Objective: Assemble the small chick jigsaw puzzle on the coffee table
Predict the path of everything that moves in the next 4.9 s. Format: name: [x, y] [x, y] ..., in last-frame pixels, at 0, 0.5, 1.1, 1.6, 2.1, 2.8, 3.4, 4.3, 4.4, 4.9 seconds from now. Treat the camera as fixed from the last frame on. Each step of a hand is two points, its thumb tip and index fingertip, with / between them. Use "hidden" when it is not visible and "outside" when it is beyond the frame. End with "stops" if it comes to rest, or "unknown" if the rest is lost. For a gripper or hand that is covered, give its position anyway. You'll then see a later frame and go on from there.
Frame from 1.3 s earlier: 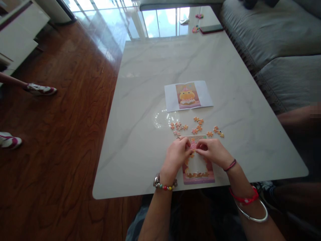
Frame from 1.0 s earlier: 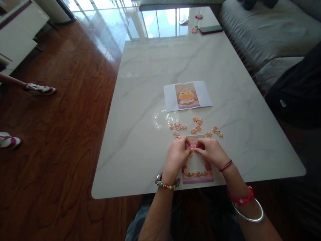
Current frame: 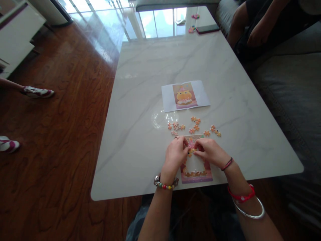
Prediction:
jigsaw piece with black chick eye: [218, 133] [218, 133] [218, 133] [217, 131] [215, 131] [218, 134] [208, 139] [196, 150] stops
left hand: [188, 148]/[187, 147] [187, 149]/[188, 148] [188, 148]/[187, 146] [185, 138]/[182, 140] [165, 136]/[165, 133] [170, 133]/[169, 129] [172, 133]/[171, 129] [189, 145]/[191, 140] [191, 148]/[192, 145] [190, 147]/[191, 146]
right hand: [195, 152]/[197, 152] [196, 150]/[197, 152] [195, 148]/[196, 149] [219, 134]/[219, 134] [216, 134]/[215, 131] [220, 136]/[220, 136] [212, 141]/[209, 141] [200, 152]/[199, 154] stops

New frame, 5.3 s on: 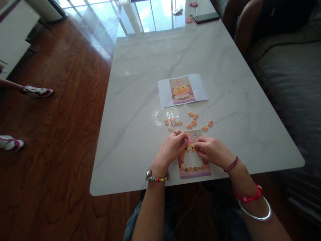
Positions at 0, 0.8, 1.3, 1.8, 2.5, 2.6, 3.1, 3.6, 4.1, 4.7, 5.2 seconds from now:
yellow-orange jigsaw piece: [180, 123] [180, 123] [180, 123] [180, 123] [180, 123] [180, 123] [178, 123] [193, 139] [190, 149] [196, 145] [195, 145]
left hand: [188, 143]/[188, 142] [191, 147]/[188, 141] [193, 148]/[189, 140] [193, 147]/[190, 141] [159, 127]/[160, 125] [160, 128]/[161, 126] [161, 129]/[163, 127] [166, 132]/[168, 130] [179, 139]/[180, 138] stops
right hand: [197, 150]/[197, 153] [199, 149]/[200, 151] [204, 154]/[198, 155] [213, 135]/[205, 134] [211, 126]/[209, 124] [210, 126]/[208, 123] [181, 126]/[178, 121] [194, 141]/[194, 140] [192, 150]/[192, 150] [200, 145]/[197, 145] [200, 146]/[197, 143]

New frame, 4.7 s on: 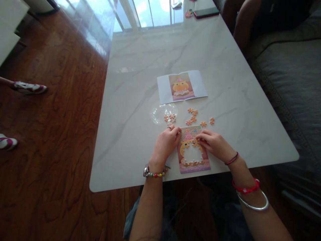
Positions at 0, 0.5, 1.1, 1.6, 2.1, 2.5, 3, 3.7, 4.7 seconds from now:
orange jigsaw piece: [190, 110] [190, 110] [190, 110] [190, 110] [190, 110] [190, 110] [190, 110] [190, 110] [188, 119]
left hand: [180, 135]/[181, 134] [181, 135]/[182, 135] [185, 138]/[186, 137] [192, 144]/[191, 139] [191, 138]/[190, 137] [190, 138]/[190, 136] [171, 123]/[171, 123] [161, 119]/[163, 117] [176, 124]/[178, 121]
right hand: [199, 141]/[196, 141] [199, 142]/[197, 139] [197, 139]/[195, 140] [196, 139]/[196, 142] [197, 146]/[193, 143] [201, 152]/[194, 143] [218, 121]/[212, 119] [212, 115]/[209, 113] [190, 119]/[189, 119]

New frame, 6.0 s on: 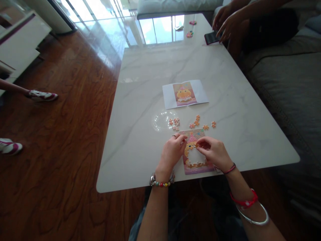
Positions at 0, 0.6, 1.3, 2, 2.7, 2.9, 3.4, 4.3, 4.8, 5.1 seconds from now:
orange jigsaw piece: [206, 127] [206, 127] [206, 127] [206, 127] [206, 127] [206, 127] [206, 127] [198, 142] [189, 150] [189, 150]
left hand: [185, 142]/[188, 140] [191, 142]/[192, 138] [192, 147]/[194, 147] [189, 146]/[193, 146] [189, 144]/[191, 143] [188, 145]/[191, 143] [189, 145]/[191, 142] [180, 131]/[181, 129] [187, 153]/[189, 150] [184, 151]/[188, 149]
right hand: [198, 147]/[195, 144] [199, 141]/[198, 137] [198, 146]/[195, 143] [196, 149]/[194, 149] [200, 158]/[193, 153] [200, 151]/[194, 150] [198, 152]/[194, 153] [199, 144]/[197, 143] [193, 154]/[190, 154] [193, 153]/[190, 154]

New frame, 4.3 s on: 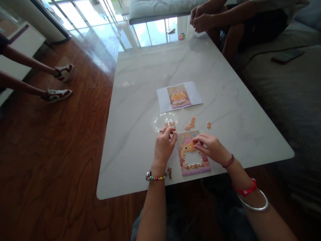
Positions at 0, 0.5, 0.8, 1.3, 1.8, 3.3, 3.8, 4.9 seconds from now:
orange jigsaw piece: [194, 144] [185, 152] [185, 152] [186, 152] [185, 152] hidden hidden hidden
orange and pink jigsaw piece: [209, 125] [209, 125] [209, 125] [209, 125] [209, 125] [209, 125] [208, 124] [197, 149]
left hand: [175, 134]/[176, 131] [184, 155]/[185, 152] [181, 153]/[184, 150] [181, 151]/[184, 150] [180, 152]/[184, 150] [184, 149]/[185, 144] [202, 130]/[202, 123] [189, 145]/[189, 145]
right hand: [195, 146]/[193, 144] [189, 155]/[187, 156] [189, 155]/[187, 155] [190, 154]/[187, 150] [188, 154]/[186, 152] [223, 129]/[217, 126] [207, 127]/[206, 121] [193, 153]/[198, 150]

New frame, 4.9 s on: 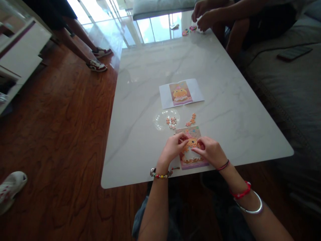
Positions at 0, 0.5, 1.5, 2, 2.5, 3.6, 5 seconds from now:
orange jigsaw piece: [194, 116] [194, 116] [194, 116] [194, 116] [194, 116] [192, 118] [192, 146]
left hand: [188, 141]/[189, 141] [186, 140]/[187, 141] [190, 145]/[191, 146] [193, 143]/[194, 143] [191, 148]/[191, 150] [163, 124]/[163, 122] [184, 145]/[188, 143]
right hand: [192, 148]/[198, 146] [199, 149]/[193, 146] [197, 147]/[196, 146] [199, 143]/[197, 143] [201, 148]/[198, 143] [194, 118]/[191, 116] [196, 147]/[194, 148]

